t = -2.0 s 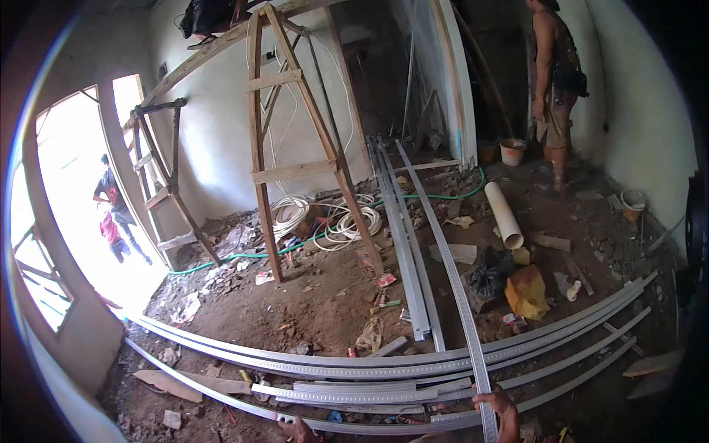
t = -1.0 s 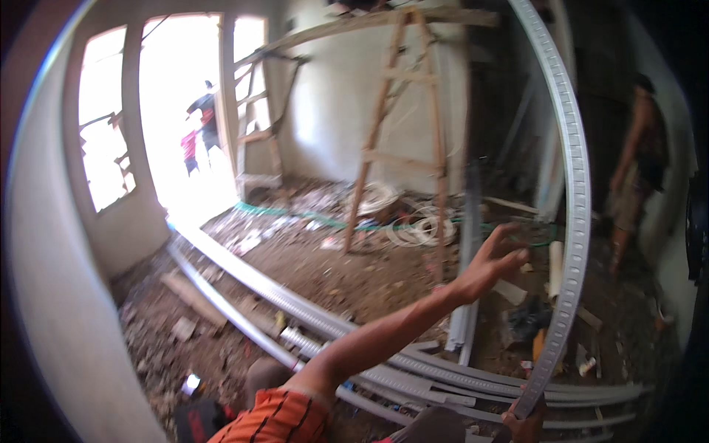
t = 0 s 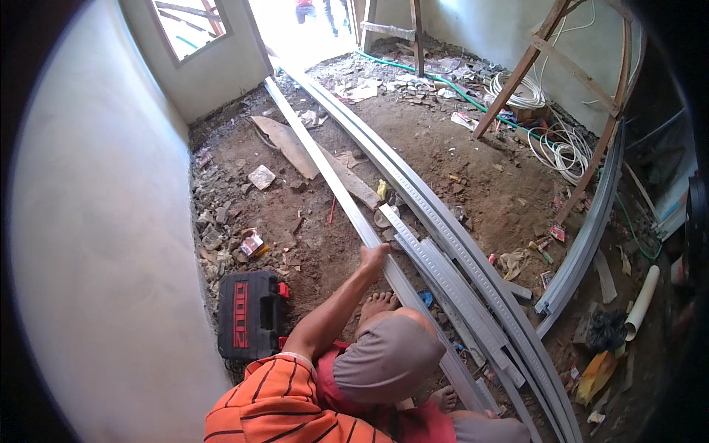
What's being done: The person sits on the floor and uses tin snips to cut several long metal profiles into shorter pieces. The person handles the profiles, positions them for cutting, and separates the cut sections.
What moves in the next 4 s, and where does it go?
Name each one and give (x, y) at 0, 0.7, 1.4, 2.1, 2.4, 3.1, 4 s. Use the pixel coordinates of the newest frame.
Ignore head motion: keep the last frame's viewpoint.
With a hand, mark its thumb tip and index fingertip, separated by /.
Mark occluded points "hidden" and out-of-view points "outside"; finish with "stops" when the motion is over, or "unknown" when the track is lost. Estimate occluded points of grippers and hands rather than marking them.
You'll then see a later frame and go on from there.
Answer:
shorter silver metal profile: (363, 230) (342, 200) (339, 194) (343, 198) (347, 194) (347, 184) (346, 181)
long silver metal profile with pink mark: (443, 349) (443, 349) (443, 349) (418, 312) (423, 312) (422, 303) (421, 299)
left hand: (389, 249)/(383, 247) (350, 209)/(344, 205) (346, 204)/(340, 201) (345, 198)/(355, 205) (351, 195)/(362, 201) (353, 183)/(361, 189) (351, 182)/(362, 184)
right hand: (475, 411)/(493, 394) (448, 373)/(457, 349) (438, 364)/(447, 339) (443, 369)/(454, 346) (451, 374)/(460, 351) (447, 366)/(454, 341) (449, 366)/(453, 336)

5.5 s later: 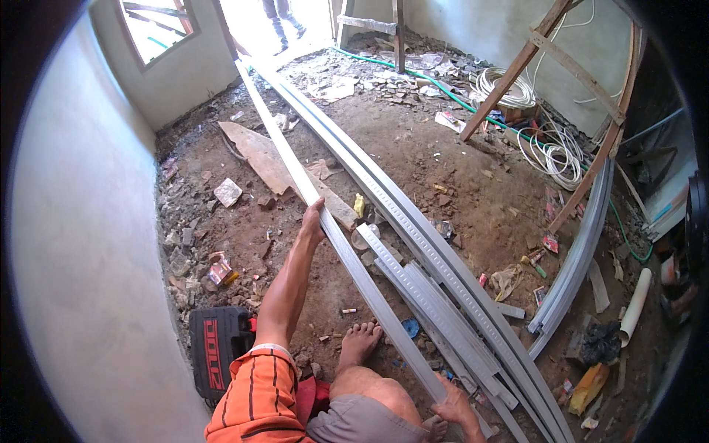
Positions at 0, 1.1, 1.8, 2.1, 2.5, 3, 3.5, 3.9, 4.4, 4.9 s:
shorter silver metal profile: (314, 199) (317, 198) (313, 195) (313, 191) (312, 197) (314, 225) (303, 231) (302, 228) (373, 309) (368, 308)
long silver metal profile with pink mark: (403, 343) (406, 339) (408, 341) (412, 343) (410, 347) (404, 355) (394, 354) (386, 353) (416, 382) (438, 402)
left hand: (323, 198)/(329, 201) (325, 194)/(333, 198) (318, 186)/(328, 191) (320, 185)/(328, 192) (320, 190)/(327, 200) (321, 220)/(328, 232) (310, 226)/(317, 237) (302, 226)/(300, 231) (407, 344)/(428, 326) (398, 381)/(420, 367)
right hand: (435, 406)/(438, 372) (441, 405)/(444, 373) (441, 408)/(444, 371) (440, 409)/(448, 375) (459, 423)/(458, 412) (454, 428)/(456, 417) (446, 421)/(448, 411) (435, 418)/(439, 410) (424, 407)/(430, 402) (431, 407)/(439, 397)

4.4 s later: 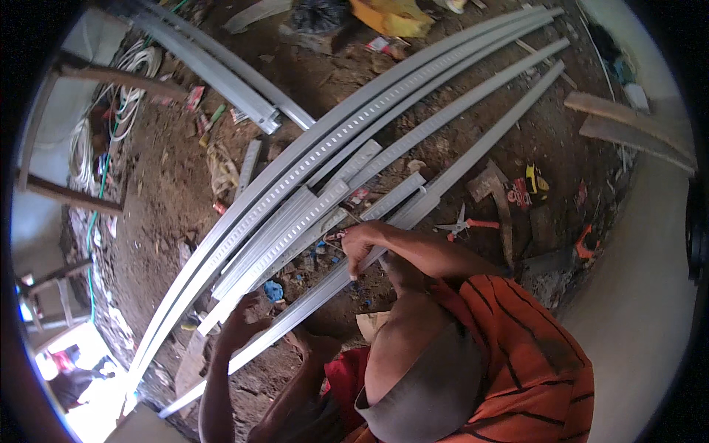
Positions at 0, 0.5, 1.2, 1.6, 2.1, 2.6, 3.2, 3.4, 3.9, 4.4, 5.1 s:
shorter silver metal profile: (246, 354) (252, 351) (262, 341) (265, 338) (262, 338) (235, 319) (204, 425) stops
long silver metal profile with pink mark: (327, 290) (353, 263) (376, 244) (371, 246) (371, 248) (344, 281) (346, 273) (336, 283) (344, 276) (308, 267) (293, 291)
left hand: (271, 325)/(256, 294) (330, 302)/(319, 271) (330, 308)/(321, 279) (332, 308)/(324, 277) (329, 305)/(324, 274) (313, 268)/(304, 247) (327, 298)/(319, 281) (316, 306)/(309, 292) (323, 306)/(320, 297) (278, 301)/(273, 285) (351, 262)/(340, 246)
right hand: (359, 278)/(361, 258) (355, 278)/(351, 255) (435, 191)/(429, 183) (438, 194)/(434, 182) (440, 193)/(437, 182) (448, 186)/(447, 176) (443, 179)/(442, 172) (449, 176)/(447, 170) (473, 162)/(471, 157) (432, 183)/(433, 177) (374, 235)/(376, 223)

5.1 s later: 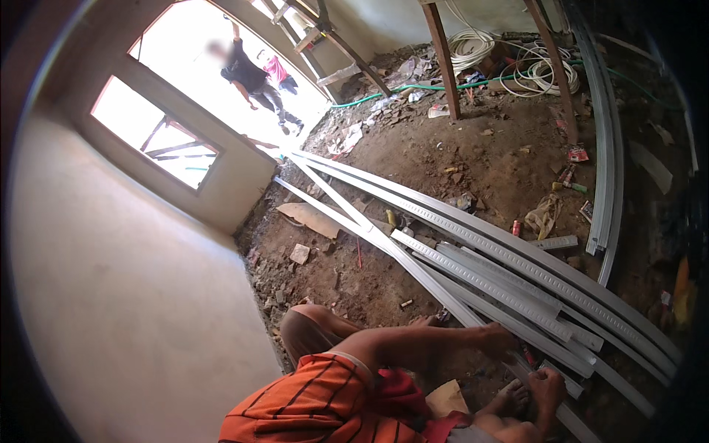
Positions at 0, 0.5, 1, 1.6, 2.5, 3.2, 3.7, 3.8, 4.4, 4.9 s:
long silver metal profile with pink mark: (471, 321) (476, 319) (487, 289) (543, 305) (467, 283) (458, 274) (468, 276) (466, 277) (471, 280) (490, 279)
orange-handled tin snips: outside outside outside outside hidden hidden outside outside (565, 432) (576, 422)
left hand: (508, 365)/(517, 351) (528, 374)/(537, 363) (539, 373)/(546, 361) (569, 319)/(568, 304) (564, 356)/(562, 334) (568, 374)/(565, 348) (569, 374)/(573, 345) (566, 375)/(569, 348) (575, 377)/(569, 355) (587, 384)/(587, 357)
right hand: (534, 377)/(542, 374) (536, 375)/(547, 372) (555, 384)/(571, 367) outside (467, 375)/(505, 357) (484, 362)/(514, 351) (503, 371)/(526, 365) (508, 375)/(529, 370) (551, 406)/(556, 403) (561, 426)/(562, 421)

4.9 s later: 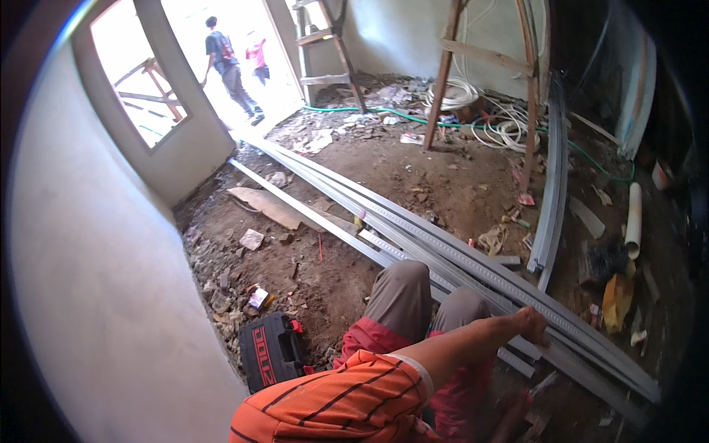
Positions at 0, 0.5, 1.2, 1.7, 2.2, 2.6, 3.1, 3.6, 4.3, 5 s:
long silver metal profile with pink mark: (454, 274) (480, 294) (465, 285) (475, 291) (478, 298) (482, 301) (476, 299) (464, 293) (468, 289) (478, 293)
orange-handled tin snips: (536, 389) (518, 375) (510, 365) (511, 364) (508, 373) (508, 370) (504, 366) (500, 369) (501, 369) (505, 364)
left hand: (544, 347)/(537, 332) (538, 342)/(521, 327) (526, 336)/(512, 320) (531, 344)/(521, 324) (519, 351)/(521, 332) (514, 336)/(517, 327) (514, 330)/(518, 322) (501, 338)/(502, 325) (513, 339)/(519, 322) (512, 338)/(521, 321)
right hand: (525, 392)/(523, 391) (508, 381)/(504, 384) (500, 370)/(490, 374) (498, 368)/(489, 373) (493, 376)/(493, 377) (491, 377)/(489, 383) (495, 371)/(493, 376) (494, 370)/(495, 373) (492, 368)/(491, 372) (499, 363)/(497, 367)

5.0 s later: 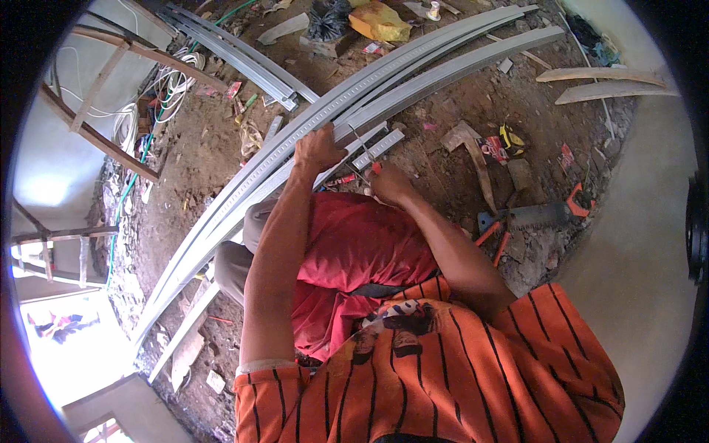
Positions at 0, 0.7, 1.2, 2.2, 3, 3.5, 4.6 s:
long silver metal profile with pink mark: (277, 177) (281, 172) (279, 176) (264, 177) (240, 214) (242, 208) (266, 170)
orange-handled tin snips: (373, 163) (370, 155) (376, 161) (371, 161) (392, 157) (414, 145) (370, 160)
left hand: (343, 150)/(329, 134) (330, 136)/(324, 123) (331, 141)/(328, 126) (332, 138)/(322, 122) (343, 147)/(334, 134) (348, 148)/(339, 136) (341, 138)/(320, 126)
right hand: (366, 172)/(373, 173) (363, 163)/(372, 170) (370, 177)/(382, 173) (367, 175)/(375, 175) (397, 172)/(394, 179) (418, 158)/(408, 162) (368, 176)/(375, 180)

